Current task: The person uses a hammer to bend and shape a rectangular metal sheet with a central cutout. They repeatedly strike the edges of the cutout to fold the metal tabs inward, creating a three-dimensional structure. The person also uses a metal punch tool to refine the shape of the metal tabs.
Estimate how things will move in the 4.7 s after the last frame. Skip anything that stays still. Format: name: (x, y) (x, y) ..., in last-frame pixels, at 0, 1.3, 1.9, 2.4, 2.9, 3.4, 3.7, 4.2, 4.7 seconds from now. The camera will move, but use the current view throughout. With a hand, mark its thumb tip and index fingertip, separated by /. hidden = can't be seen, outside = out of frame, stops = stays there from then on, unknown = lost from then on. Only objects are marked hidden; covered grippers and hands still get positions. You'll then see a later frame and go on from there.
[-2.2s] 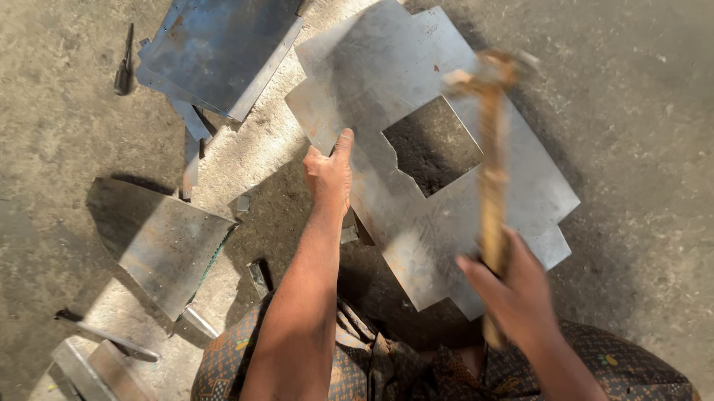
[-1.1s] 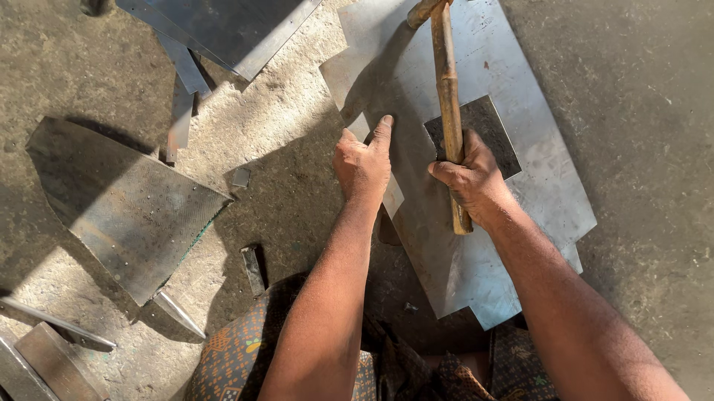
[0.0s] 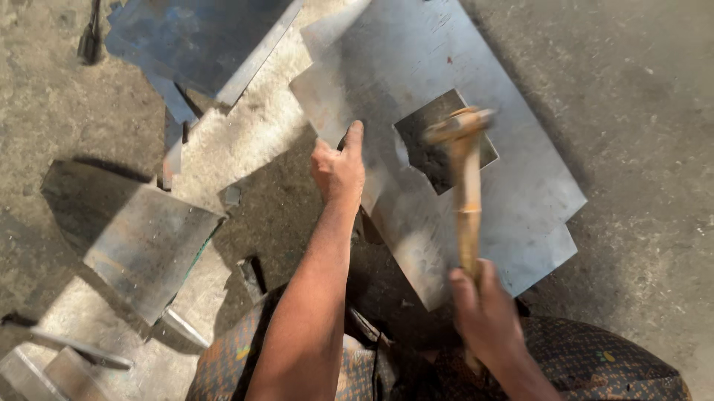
ball-peen hammer with bamboo handle: (469, 212) (455, 197) (455, 190) (480, 202) (434, 226) (451, 194) (446, 194) (446, 191) (465, 186)
left hand: (360, 122)/(344, 149) (357, 121)/(339, 135) (358, 123)/(341, 146) (354, 120)/(337, 149) (352, 117)/(329, 126) (352, 120)/(335, 141) (354, 118)/(334, 121) (354, 120)/(333, 129) (353, 118)/(330, 134)
right hand: (458, 275)/(463, 284) (448, 252)/(449, 262) (456, 240)/(462, 264) (466, 251)/(460, 269) (428, 275)/(423, 289) (443, 244)/(440, 258) (445, 239)/(445, 258) (448, 238)/(449, 258) (457, 237)/(455, 252)

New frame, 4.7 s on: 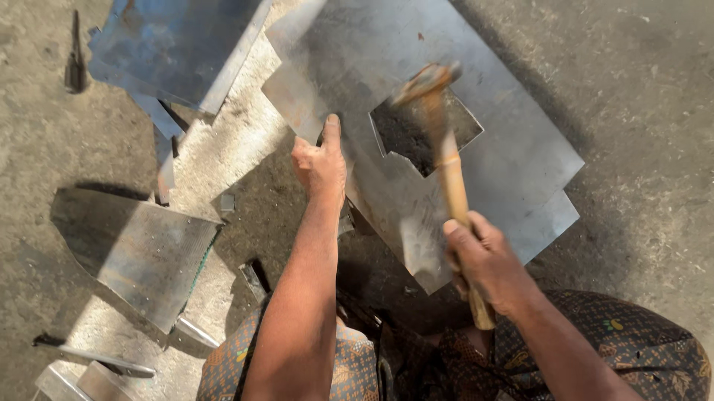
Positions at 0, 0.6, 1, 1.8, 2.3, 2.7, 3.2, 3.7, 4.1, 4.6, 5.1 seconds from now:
ball-peen hammer with bamboo handle: (451, 173) (439, 181) (437, 174) (439, 203) (438, 197) (541, 142) (545, 142) (525, 181) (514, 200) (544, 166) (506, 174)
grey metal sheet with central cutout: (424, 126) (421, 122) (417, 125) (414, 127) (412, 124) (414, 130) (406, 149) (402, 138) (406, 146) (401, 147) (404, 142)
left hand: (335, 117)/(318, 136) (333, 115)/(318, 137) (333, 117)/(318, 138) (327, 120)/(303, 127) (325, 119)/(313, 141) (326, 121)/(313, 146) (326, 126)/(275, 137) (333, 167)/(314, 179) (338, 168)/(318, 179) (334, 167)/(319, 169) (332, 167)/(315, 169)
right hand: (448, 225)/(448, 241) (439, 227)/(440, 238) (446, 213)/(448, 233) (441, 249)/(438, 267) (443, 240)/(445, 262) (511, 212)/(519, 212) (510, 195)/(520, 193) (484, 238)/(495, 230) (481, 252)/(486, 245) (505, 229)/(512, 218) (490, 240)/(491, 227)

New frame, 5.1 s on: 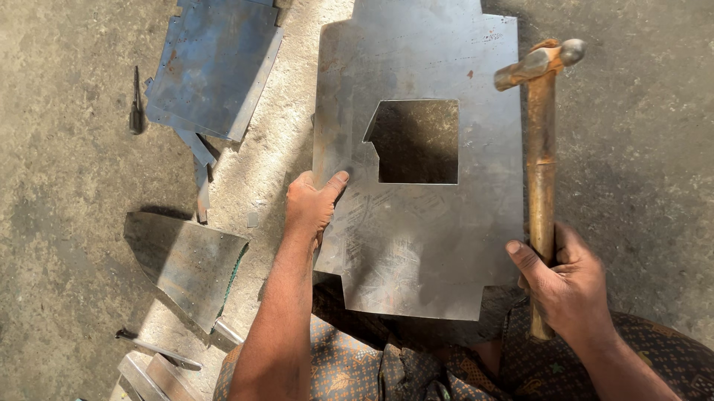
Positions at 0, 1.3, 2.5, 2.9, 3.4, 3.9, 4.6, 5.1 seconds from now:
ball-peen hammer with bamboo handle: (541, 173) (519, 182) (457, 200) (459, 184) (462, 199) (439, 231) (440, 228) (426, 233)
grey metal sheet with central cutout: (417, 145) (418, 150) (429, 145) (429, 140) (429, 137) (424, 135) stops
left hand: (345, 175)/(334, 177) (343, 177)/(339, 177) (354, 172)/(342, 175) (358, 171)/(341, 175) (356, 167)/(340, 173) (356, 164)/(341, 166) stops
right hand: (517, 251)/(526, 233) (504, 257)/(514, 242) (459, 269)/(468, 265) (453, 249)/(464, 260) (456, 262)/(462, 268) (430, 286)/(434, 293) (424, 286)/(426, 296) (415, 289)/(417, 302)

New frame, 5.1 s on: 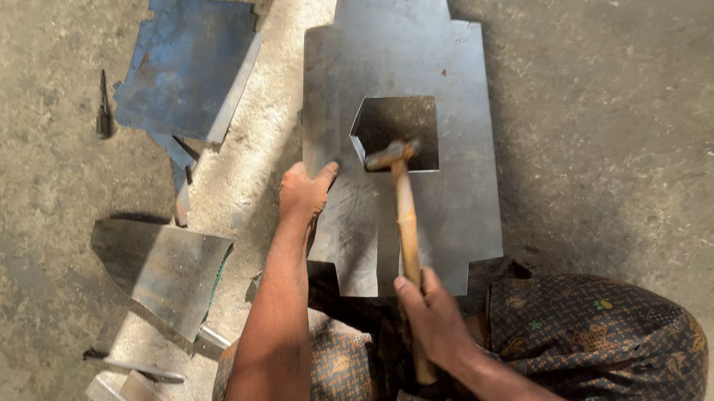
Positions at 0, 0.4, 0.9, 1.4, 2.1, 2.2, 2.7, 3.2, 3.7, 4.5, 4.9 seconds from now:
ball-peen hammer with bamboo handle: (407, 228) (450, 190) (429, 183) (414, 202) (431, 208) (416, 206) (417, 194) (591, 201) (636, 225) (547, 220) (494, 207)
grey metal sheet with central cutout: (399, 136) (400, 133) (399, 137) (397, 135) (396, 132) (396, 134) (397, 135) (400, 121) (419, 101) (374, 156) (406, 149)
left hand: (335, 163)/(322, 169) (334, 165)/(320, 172) (333, 166)/(321, 170) (333, 161)/(319, 172) (333, 165)/(318, 177) (333, 162)/(322, 167) (334, 164)/(320, 174) (340, 112)/(324, 120) (340, 128)/(335, 137) (278, 190)/(286, 204) (308, 160)/(312, 174)
right hand: (400, 281)/(403, 294) (431, 248)/(437, 262) (424, 233)/(429, 243) (417, 249)/(419, 258) (423, 255)/(429, 270) (417, 255)/(424, 268) (424, 240)/(430, 251) (569, 243)/(561, 251) (605, 252)/(594, 259) (539, 281)/(529, 267) (510, 265)/(521, 231)

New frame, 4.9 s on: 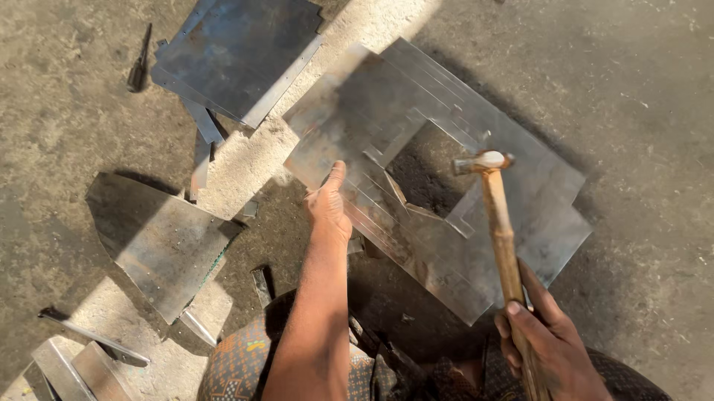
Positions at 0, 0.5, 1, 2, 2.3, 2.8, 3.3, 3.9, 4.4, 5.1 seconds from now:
ball-peen hammer with bamboo handle: (504, 247) (466, 251) (485, 254) (468, 230) (496, 223) (485, 243) (470, 247) (541, 187) (564, 179) (470, 230)
grey metal sheet with central cutout: (433, 176) (439, 174) (440, 175) (444, 176) (446, 177) (444, 175) (441, 175) (432, 197) (429, 180) (442, 182)
left hand: (340, 162)/(332, 176) (351, 157)/(341, 166) (354, 158)/(348, 183) (355, 159)/(348, 180) (356, 159)/(348, 184) (354, 158)/(348, 180) (351, 153)/(340, 177) (364, 127)/(330, 134) (365, 175)/(344, 183) (374, 172)/(355, 188)
right hand: (515, 302)/(522, 274) (486, 304)/(490, 272) (512, 307)/(508, 278) (492, 271)/(492, 237) (497, 271)/(500, 235) (497, 289)/(499, 251) (492, 304)/(495, 261) (517, 227)/(525, 219) (531, 237)/(539, 230) (484, 271)/(482, 248)

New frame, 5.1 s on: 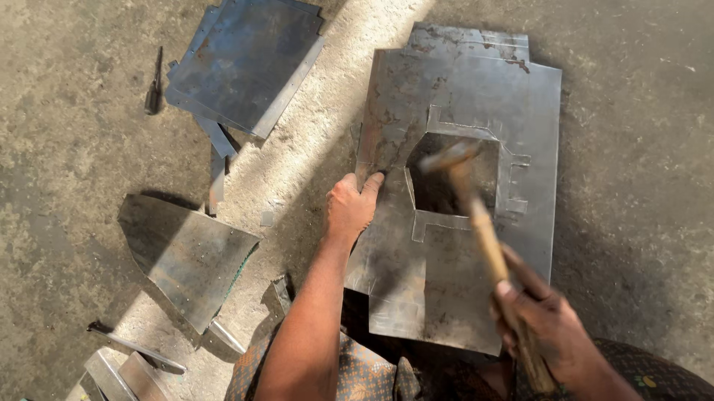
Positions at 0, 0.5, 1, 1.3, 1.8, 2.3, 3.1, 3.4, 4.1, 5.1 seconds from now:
ball-peen hammer with bamboo handle: (486, 234) (465, 238) (482, 246) (473, 264) (463, 276) (470, 272) (511, 257) (494, 260) (493, 267) (480, 241)
grey metal sheet with central cutout: (455, 180) (451, 181) (450, 177) (454, 176) (452, 175) (450, 176) (457, 172) (454, 168) (459, 166) (460, 165)
left hand: (380, 176)/(362, 193) (378, 175)/(362, 189) (376, 174)/(360, 188) (378, 176)/(363, 191) (377, 175)/(364, 188) (376, 177)/(362, 190) (380, 175)/(370, 186) (381, 172)/(367, 184) (382, 170)/(370, 181) (386, 169)/(372, 176)
right hand: (502, 281)/(503, 252) (472, 295)/(481, 258) (489, 307)/(496, 269) (479, 320)/(485, 283) (457, 335)/(471, 290) (465, 334)/(481, 286) (480, 327)/(510, 275) (477, 328)/(496, 286) (462, 333)/(466, 330) (471, 309)/(481, 291)

